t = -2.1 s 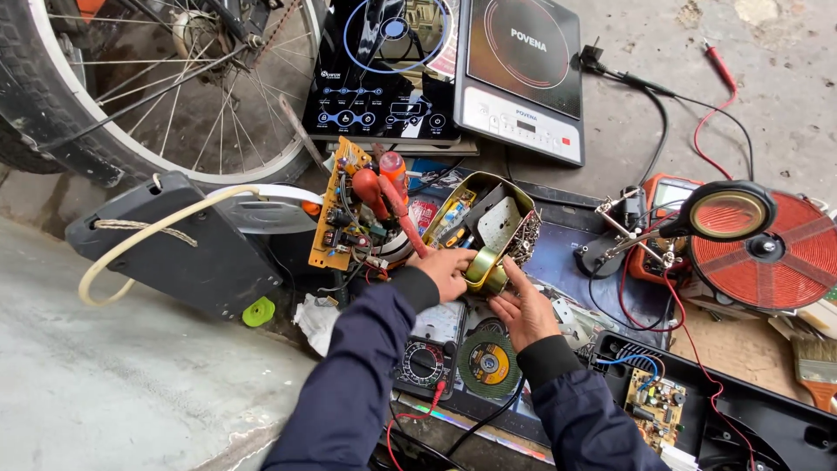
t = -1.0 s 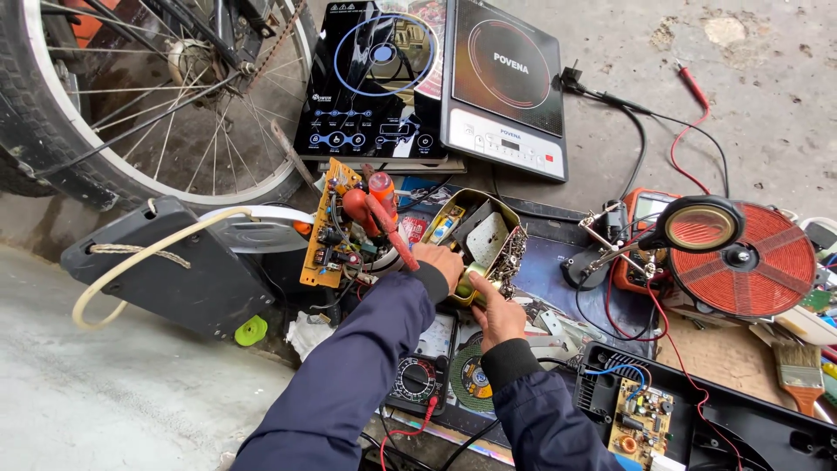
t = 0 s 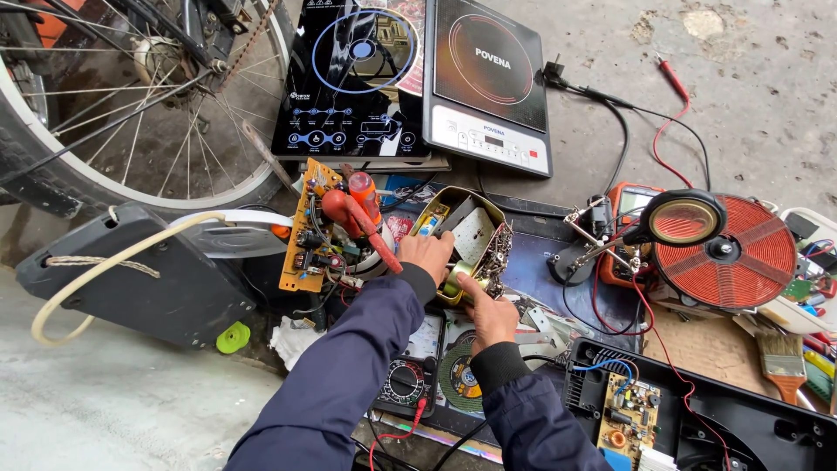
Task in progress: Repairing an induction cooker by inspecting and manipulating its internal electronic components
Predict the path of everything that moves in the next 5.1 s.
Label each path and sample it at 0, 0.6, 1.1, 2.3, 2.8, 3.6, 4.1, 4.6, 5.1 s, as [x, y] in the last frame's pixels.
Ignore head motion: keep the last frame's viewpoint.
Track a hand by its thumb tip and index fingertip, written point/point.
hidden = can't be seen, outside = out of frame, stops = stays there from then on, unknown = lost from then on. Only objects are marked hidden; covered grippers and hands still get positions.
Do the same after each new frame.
gold rectangular parts tin: [458, 242] [460, 240] [462, 261] [453, 266] stops
small round green-gold can: [458, 277] [465, 279] [489, 284] stops
left hand: [442, 269]/[437, 246] [449, 297]/[443, 294] [467, 270]/[465, 268] [408, 246]/[402, 249] [458, 288]/[451, 279] [461, 290]/[450, 287] [457, 287]/[450, 284] [459, 281]/[452, 286] [468, 293]/[457, 300]
right hand: [452, 273]/[489, 297] [461, 272]/[495, 289] [508, 273]/[530, 275] [689, 417]/[691, 369] [698, 415]/[697, 373] [677, 418]/[679, 374] [671, 418]/[666, 384] [644, 413]/[636, 381] [624, 414]/[631, 380]

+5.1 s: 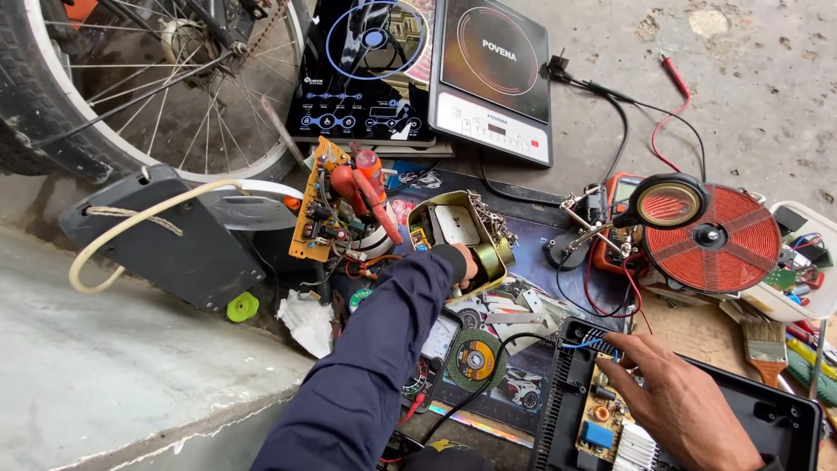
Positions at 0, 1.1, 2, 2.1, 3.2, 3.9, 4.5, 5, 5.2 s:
gold rectangular parts tin: [458, 243] [458, 243] [458, 243] [457, 233] [452, 234] [447, 233] stops
small round green-gold can: [488, 260] [488, 260] [488, 260] [488, 260] [478, 259] [480, 254] [466, 258] stops
left hand: [468, 272]/[457, 279] [455, 271]/[459, 273] [467, 268]/[461, 268] [466, 263]/[462, 250] [480, 281]/[471, 240] [484, 274]/[465, 244] [468, 276]/[456, 252] [471, 273]/[462, 233] [472, 272]/[464, 235]
right hand: [604, 372]/[613, 344] [607, 377]/[610, 346] [521, 256]/[526, 258] [511, 243]/[517, 252] [473, 241]/[485, 257] [479, 239]/[484, 253] stops

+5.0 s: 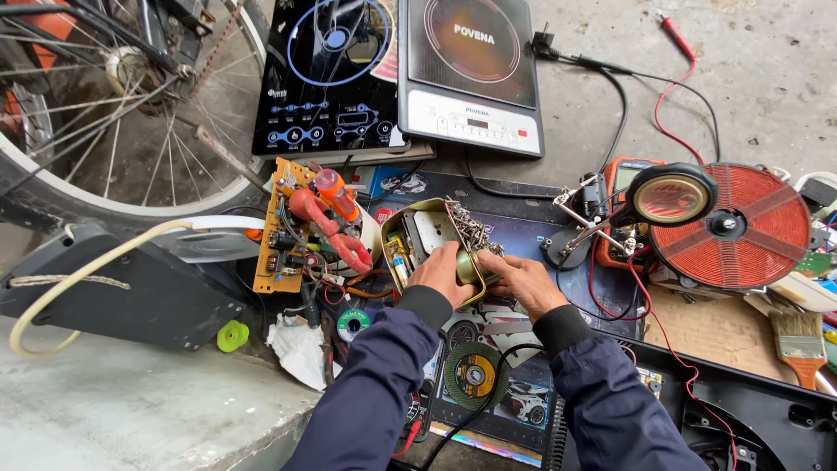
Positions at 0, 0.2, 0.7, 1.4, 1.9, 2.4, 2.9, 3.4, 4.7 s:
small round green-gold can: [466, 267] [464, 269] [441, 267] [486, 346] [462, 344] stops
left hand: [467, 289]/[454, 245] [467, 288]/[456, 248] [448, 286]/[433, 243] [465, 315]/[459, 291] [461, 284]/[456, 279] [435, 275]/[438, 266] [454, 278]/[448, 283] [464, 274]/[456, 281] [461, 270]/[461, 287]
right hand: [471, 255]/[485, 265] [469, 256]/[480, 265] [470, 257]/[481, 264] [530, 278]/[522, 284] [670, 435]/[656, 396] [638, 416]/[637, 377] [644, 415]/[637, 377] [629, 413]/[627, 376] [631, 417]/[634, 374]

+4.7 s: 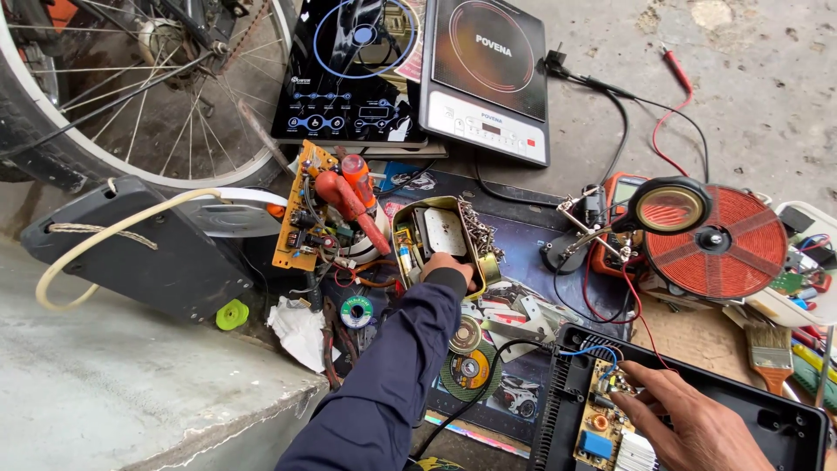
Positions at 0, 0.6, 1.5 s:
left hand: [465, 267]/[464, 284] [459, 265]/[466, 274] [469, 253]/[474, 266]

